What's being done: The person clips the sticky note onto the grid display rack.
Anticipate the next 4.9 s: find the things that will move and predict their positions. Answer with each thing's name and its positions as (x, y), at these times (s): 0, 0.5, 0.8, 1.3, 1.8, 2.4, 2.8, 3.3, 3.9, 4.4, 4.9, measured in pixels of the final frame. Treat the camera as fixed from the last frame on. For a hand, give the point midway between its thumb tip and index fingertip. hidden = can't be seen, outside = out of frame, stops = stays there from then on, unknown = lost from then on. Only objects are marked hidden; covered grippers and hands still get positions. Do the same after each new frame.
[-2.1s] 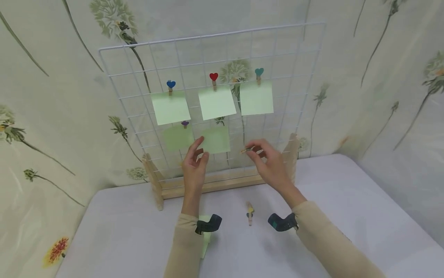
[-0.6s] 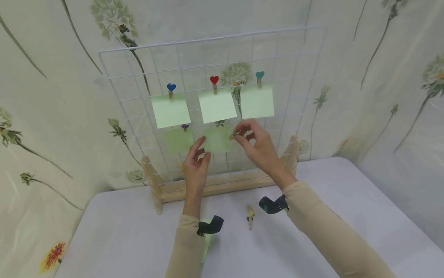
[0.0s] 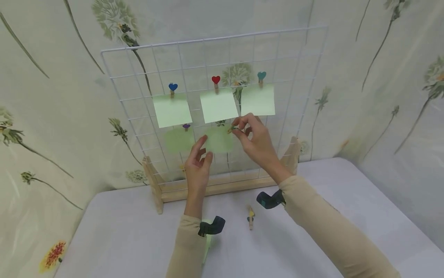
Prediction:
wooden clip with green heart: (232, 129) (229, 126) (228, 125) (228, 123) (227, 123) stops
right hand: (245, 130) (242, 128) (242, 128) (242, 126) (242, 124) (241, 123) (239, 122) (238, 122) (237, 121) (233, 118) (232, 119)

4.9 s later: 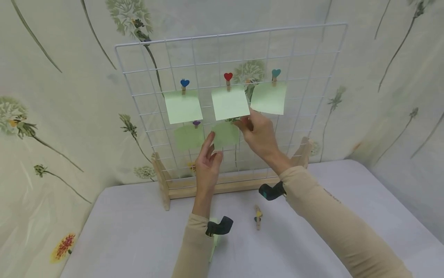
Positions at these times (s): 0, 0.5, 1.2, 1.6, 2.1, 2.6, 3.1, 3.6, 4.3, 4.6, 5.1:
left hand: (226, 143) (229, 144) (231, 148) (232, 149) (239, 153) (241, 159) (235, 170) (233, 178) (231, 185) (229, 190) (219, 197)
right hand: (243, 118) (244, 124) (256, 140) (256, 144) (257, 149) (258, 157) (262, 166) (267, 177) (271, 194) (272, 199) (269, 206)

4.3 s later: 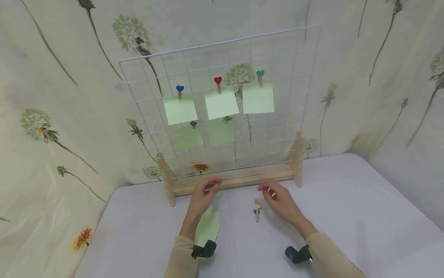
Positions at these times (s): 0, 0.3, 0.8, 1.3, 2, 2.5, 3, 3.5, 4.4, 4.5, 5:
left hand: (229, 181) (227, 186) (219, 193) (209, 202) (210, 210) (216, 217) (221, 223) (221, 224) (218, 225) (217, 225) (215, 219)
right hand: (268, 189) (269, 194) (267, 201) (268, 202) stops

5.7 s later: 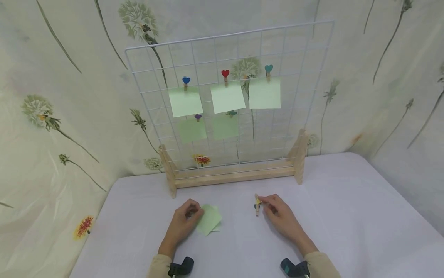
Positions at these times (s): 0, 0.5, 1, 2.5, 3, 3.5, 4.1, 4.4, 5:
light green sticky note: (209, 220) (206, 212) (202, 209) (199, 201) (200, 194) (201, 190) (206, 188) (210, 193) (216, 194)
left hand: (211, 207) (206, 203) (202, 200) (199, 200) (203, 195) (203, 191) (208, 187) (212, 187) (216, 186)

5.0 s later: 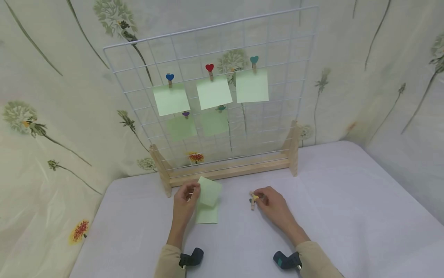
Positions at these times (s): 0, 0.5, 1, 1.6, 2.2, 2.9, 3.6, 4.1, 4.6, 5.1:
light green sticky note: (210, 192) (207, 189) (207, 189) (214, 183) (217, 179) (217, 178) (221, 172) (226, 167) (236, 161) (242, 156)
wooden clip with yellow heart: (255, 197) (253, 198) (256, 195) (257, 198) (257, 196) (256, 196) (258, 195) (258, 192) (259, 190) (261, 186)
left hand: (209, 184) (210, 182) (210, 180) (214, 175) (217, 170) (215, 168) (219, 165) (223, 161) (233, 154) (238, 150)
right hand: (262, 194) (262, 196) (267, 193) (263, 192) (262, 191) (261, 191) (261, 191) (263, 188) (265, 187) (268, 182)

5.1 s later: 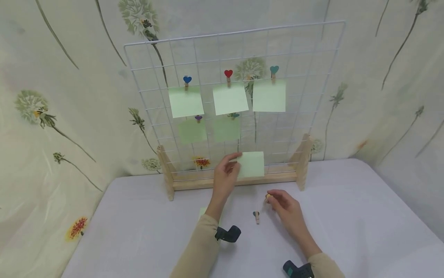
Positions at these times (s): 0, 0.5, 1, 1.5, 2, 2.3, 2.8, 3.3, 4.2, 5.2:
light green sticky note: (251, 164) (254, 161) (256, 160) (257, 159) (259, 155) (260, 152) (263, 146) (264, 141) (267, 133) (267, 128)
wooden clip with yellow heart: (268, 197) (269, 193) (271, 185) (273, 179) (274, 171) (276, 166) (279, 155) (279, 143) (281, 124) (279, 114)
left hand: (248, 158) (251, 156) (253, 155) (255, 153) (256, 150) (258, 147) (260, 141) (261, 136) (264, 129) (263, 125)
right hand: (276, 193) (278, 189) (280, 181) (281, 175) (283, 168) (284, 162) (289, 152) (290, 142) (294, 124) (291, 115)

